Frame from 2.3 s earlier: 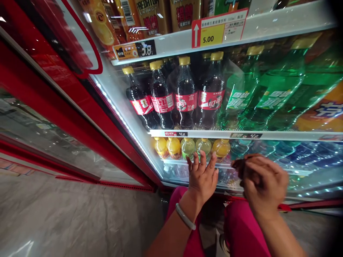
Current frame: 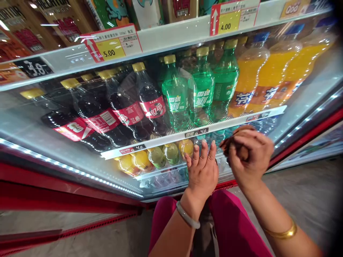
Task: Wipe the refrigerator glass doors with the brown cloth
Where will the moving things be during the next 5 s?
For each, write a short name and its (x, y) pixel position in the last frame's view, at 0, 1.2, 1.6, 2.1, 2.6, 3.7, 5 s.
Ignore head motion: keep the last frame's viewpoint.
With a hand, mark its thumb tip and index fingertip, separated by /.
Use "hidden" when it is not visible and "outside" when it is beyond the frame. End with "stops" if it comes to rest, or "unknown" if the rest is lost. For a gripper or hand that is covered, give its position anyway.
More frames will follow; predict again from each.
brown cloth: (235, 146) (182, 166) (157, 151) (118, 139) (89, 53) (186, 53) (205, 134)
left hand: (213, 161)/(213, 144) (170, 167)/(160, 146) (167, 172)/(154, 150) (133, 162)/(87, 143) (120, 143)/(97, 110) (169, 135)/(157, 109) (170, 140)/(164, 116)
right hand: (232, 145)/(236, 139) (188, 162)/(181, 158) (166, 149)/(157, 142) (120, 140)/(90, 126) (108, 112)/(62, 96) (189, 102)/(169, 90) (193, 154)/(193, 147)

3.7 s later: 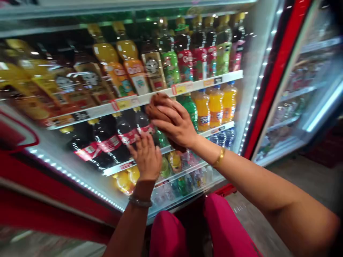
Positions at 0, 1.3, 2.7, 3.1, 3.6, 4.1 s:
brown cloth: (159, 111) (180, 144) hidden (174, 141) (177, 134) (172, 131)
left hand: (157, 147)/(148, 132) (158, 150)/(153, 136) (159, 150)/(153, 136) (160, 150)/(154, 136) (161, 151)/(155, 136) (163, 151)/(158, 138)
right hand: (164, 128)/(153, 124) (176, 160)/(174, 154) unknown

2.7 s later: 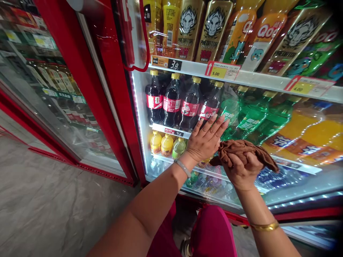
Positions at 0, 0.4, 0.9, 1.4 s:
brown cloth: hidden (246, 140) (254, 135) (257, 129)

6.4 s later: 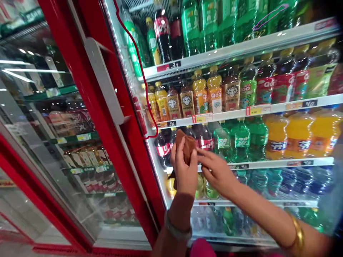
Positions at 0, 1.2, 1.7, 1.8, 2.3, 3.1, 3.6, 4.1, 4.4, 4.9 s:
brown cloth: (185, 147) hidden (177, 109) (168, 86) (186, 133) (174, 125) (179, 135) (189, 141) (181, 108) (180, 127)
right hand: (201, 165)/(190, 156) (192, 101)/(184, 88) (193, 101)/(184, 87) (193, 100)/(184, 86) (191, 101)/(184, 87) (193, 101)/(184, 86) (193, 100)/(188, 82) (194, 99)/(190, 79) (194, 99)/(189, 81) (194, 98)/(188, 81)

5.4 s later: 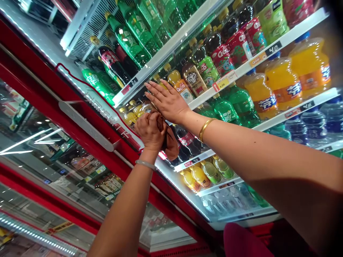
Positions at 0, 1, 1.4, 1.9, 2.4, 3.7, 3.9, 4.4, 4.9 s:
brown cloth: (167, 138) (154, 119) (169, 147) (162, 128) (138, 106) (169, 140) (150, 114) (168, 148) (173, 143)
left hand: (160, 120)/(154, 112) (142, 102)/(132, 98) (166, 131)/(161, 127) (166, 123)/(153, 114) (139, 104)/(123, 95) (163, 127)/(158, 120) (143, 110)/(132, 104) (165, 131)/(163, 125) (169, 139)/(161, 133)
right hand: (157, 105)/(144, 93) (157, 105)/(144, 94) (157, 105)/(144, 94) (157, 103)/(149, 99) (157, 104)/(143, 96) (157, 104)/(145, 95) (157, 105)/(145, 95) (157, 106)/(145, 96) (160, 109)/(148, 97)

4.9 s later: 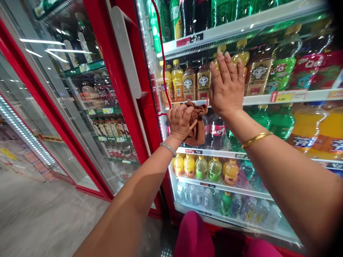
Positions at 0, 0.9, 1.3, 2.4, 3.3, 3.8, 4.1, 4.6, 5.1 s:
brown cloth: (196, 125) (193, 150) (201, 160) (192, 141) (223, 138) (238, 128) (244, 133) (253, 143) (260, 146)
left hand: (194, 119)/(191, 109) (193, 144)/(191, 138) (200, 156)/(199, 152) (188, 138)/(184, 132) (212, 150)/(208, 140) (233, 154)/(220, 134) (234, 154)/(221, 134) (234, 151)/(223, 133) (242, 140)/(240, 123)
right hand: (213, 83)/(210, 63) (201, 137)/(201, 122) (203, 136)/(201, 121) (202, 138)/(200, 125) (220, 149)/(215, 143) (245, 138)/(245, 127) unknown

